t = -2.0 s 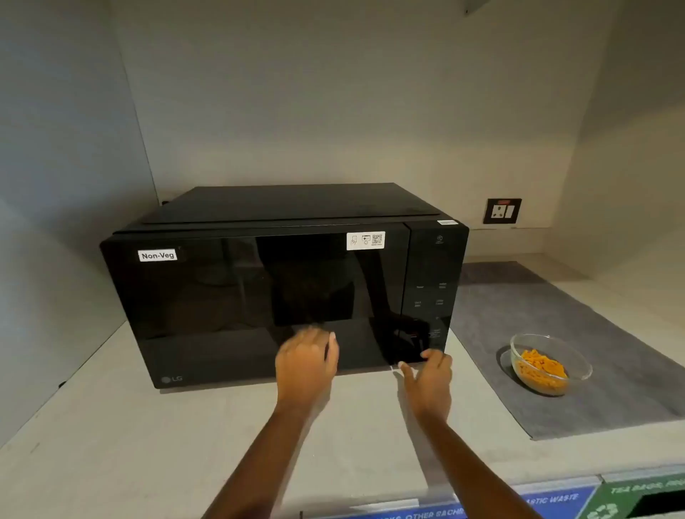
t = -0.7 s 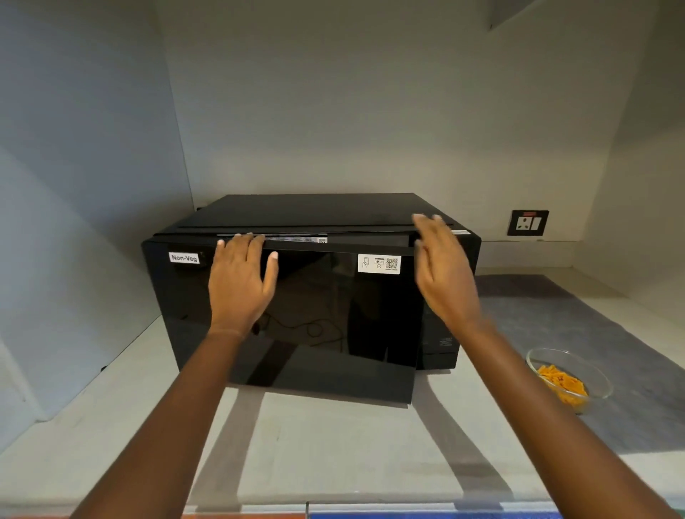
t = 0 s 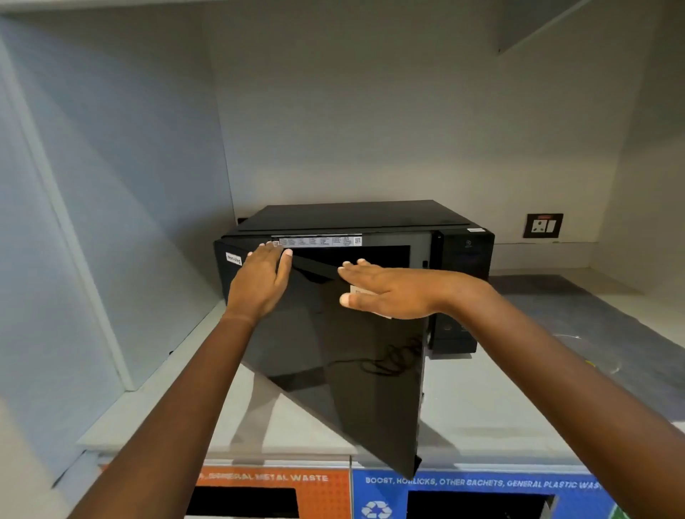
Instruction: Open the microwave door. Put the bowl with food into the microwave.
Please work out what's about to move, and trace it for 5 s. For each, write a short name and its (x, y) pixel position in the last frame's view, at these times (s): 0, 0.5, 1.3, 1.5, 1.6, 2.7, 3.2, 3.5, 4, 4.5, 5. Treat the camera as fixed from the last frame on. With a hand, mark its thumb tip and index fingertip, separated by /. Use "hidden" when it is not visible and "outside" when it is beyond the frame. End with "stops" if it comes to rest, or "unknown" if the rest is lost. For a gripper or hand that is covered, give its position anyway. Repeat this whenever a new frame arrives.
black microwave door: (321, 345) (285, 375) (183, 402) (177, 407) (178, 407) (183, 323) stops
glass bowl of orange food: (591, 358) (591, 358) (591, 358) (591, 358) (591, 358) (591, 358) (591, 358) (576, 361) (525, 367) (383, 336) (345, 287)
left hand: (285, 254)/(284, 252) (232, 267)/(241, 282) (172, 276)/(183, 265) (162, 276)/(177, 265) (163, 275)/(178, 262) (454, 306)/(457, 313) (535, 338)/(535, 344) (544, 340)/(543, 343) (499, 338)/(510, 340) (348, 316)/(367, 315) (316, 271)/(330, 274)
right hand: (342, 299)/(336, 265) (203, 319)/(233, 281) (16, 360)/(91, 310) outside/(71, 316) outside/(74, 315) (515, 318)/(525, 311) (616, 333)/(614, 340) (617, 339)/(584, 344) (568, 362)/(543, 350) (413, 323)/(395, 321) (368, 271)/(361, 277)

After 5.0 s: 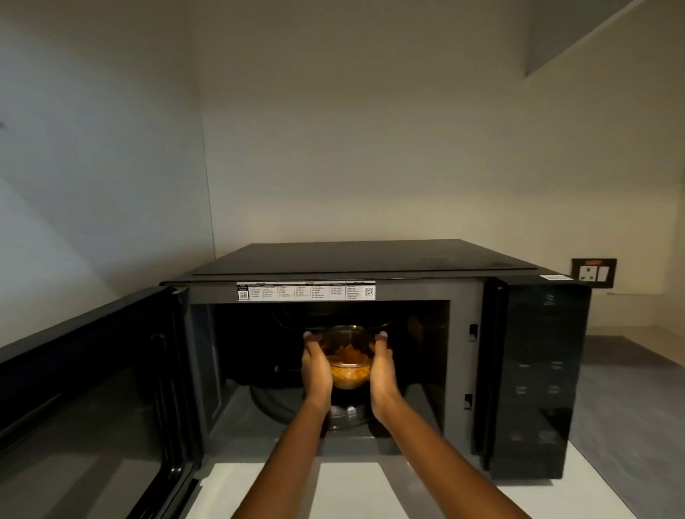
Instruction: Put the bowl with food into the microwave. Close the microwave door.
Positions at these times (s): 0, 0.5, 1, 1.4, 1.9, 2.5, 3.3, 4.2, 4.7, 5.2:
black microwave door: (91, 417) (91, 417) (91, 417) (91, 417) (91, 417) (91, 417) outside (329, 399) (325, 385) (324, 382)
glass bowl of orange food: (348, 358) (331, 353) (329, 356) (330, 356) (330, 358) (330, 358) (330, 358) hidden hidden hidden
left hand: (306, 334)/(326, 338) (295, 332)/(320, 330) (294, 335)/(323, 333) (296, 333)/(316, 338) (295, 339)/(297, 351) (229, 308)/(205, 290) (25, 443)/outside (356, 330)/(324, 280) (360, 335)/(330, 271) (357, 334)/(327, 273)
right hand: (381, 336)/(370, 342) (359, 331)/(340, 340) (355, 331)/(335, 343) (356, 329)/(342, 341) (365, 366)/(379, 356) outside/(445, 496) outside (579, 311)/(555, 272) (457, 343)/(475, 279) (451, 353)/(482, 288)

